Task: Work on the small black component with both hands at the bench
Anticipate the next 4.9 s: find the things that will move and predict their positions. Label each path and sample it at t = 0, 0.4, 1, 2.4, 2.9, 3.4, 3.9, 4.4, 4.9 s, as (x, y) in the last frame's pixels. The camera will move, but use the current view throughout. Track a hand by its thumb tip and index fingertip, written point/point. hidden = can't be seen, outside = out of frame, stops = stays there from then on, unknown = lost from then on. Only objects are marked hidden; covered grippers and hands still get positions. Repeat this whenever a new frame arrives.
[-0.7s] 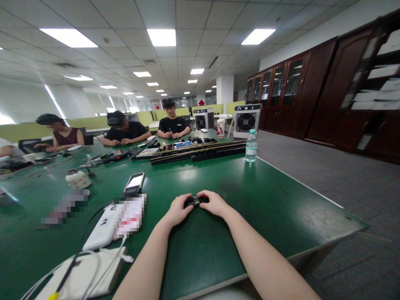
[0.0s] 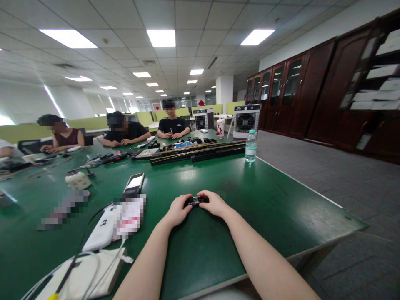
right hand: (200, 206)/(196, 196) (202, 205)/(197, 195) (210, 198)/(202, 190) (200, 197)/(197, 193) (203, 194)/(202, 191) (204, 193)/(204, 189) (206, 193)/(206, 190) (206, 191)/(206, 189) (207, 190)/(206, 187)

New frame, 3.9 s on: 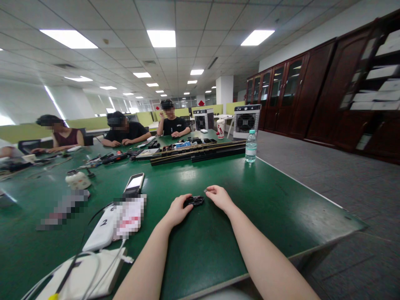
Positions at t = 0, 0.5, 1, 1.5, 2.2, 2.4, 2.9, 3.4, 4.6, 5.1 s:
right hand: (206, 193)/(206, 190) (206, 191)/(207, 189) (207, 190)/(207, 187) (201, 193)/(199, 188) (198, 204)/(194, 200) (198, 202)/(194, 200) (198, 204)/(194, 201) (199, 207)/(194, 200) (209, 200)/(200, 195) (207, 200)/(200, 196)

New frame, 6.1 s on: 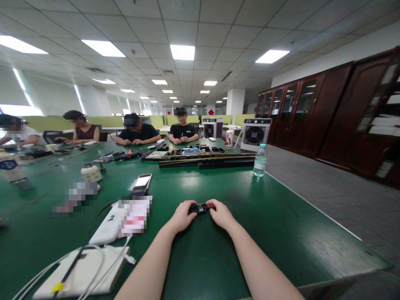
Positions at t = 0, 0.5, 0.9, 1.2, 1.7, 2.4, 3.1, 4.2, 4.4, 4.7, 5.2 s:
left hand: (194, 214)/(196, 204) (195, 214)/(197, 204) (195, 214)/(197, 203) (196, 216)/(198, 204) (195, 215)/(198, 205) (195, 215)/(198, 204) (167, 194)/(164, 189) (196, 207)/(196, 203) (196, 210)/(197, 205) (198, 210)/(198, 211) (194, 216)/(196, 214)
right hand: (212, 210)/(205, 205) (212, 210)/(205, 205) (206, 207)/(204, 203) (204, 214)/(201, 208) (204, 214)/(201, 210) (208, 202)/(207, 200) (209, 200)/(210, 199) (212, 197)/(212, 194) (213, 197)/(212, 194) (214, 196)/(214, 194) (219, 193)/(219, 193)

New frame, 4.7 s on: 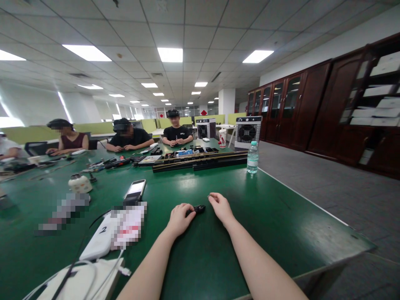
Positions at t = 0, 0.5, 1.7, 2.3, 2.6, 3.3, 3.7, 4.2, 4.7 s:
right hand: (209, 197)/(209, 194) (214, 193)/(214, 193) (199, 206)/(197, 201) (197, 217)/(193, 213) (199, 219)/(195, 211) (203, 217)/(198, 207) (202, 217)/(198, 207) (202, 216)/(198, 208) (198, 219)/(194, 212)

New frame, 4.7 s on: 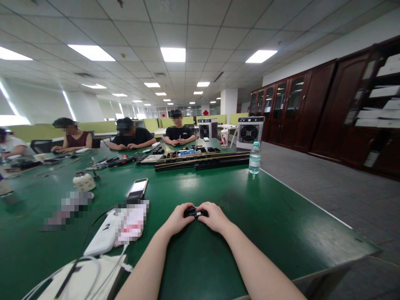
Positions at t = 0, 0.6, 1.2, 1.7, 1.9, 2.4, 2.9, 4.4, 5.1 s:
right hand: (200, 218)/(196, 212) (200, 214)/(196, 210) (203, 204)/(202, 199) (207, 200)/(206, 196) (208, 198)/(208, 194) (211, 196)/(211, 193) (213, 194)/(214, 192) (205, 199)/(204, 195) (200, 218)/(195, 210)

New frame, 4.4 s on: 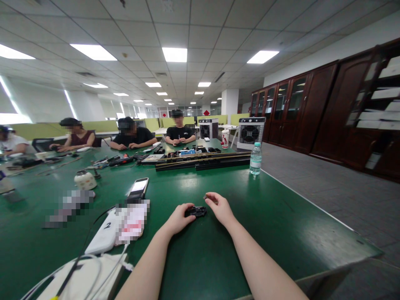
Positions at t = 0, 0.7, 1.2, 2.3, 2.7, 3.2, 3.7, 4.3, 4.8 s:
right hand: (206, 200)/(205, 195) (201, 218)/(196, 210) (204, 216)/(199, 206) (203, 216)/(198, 209) unknown

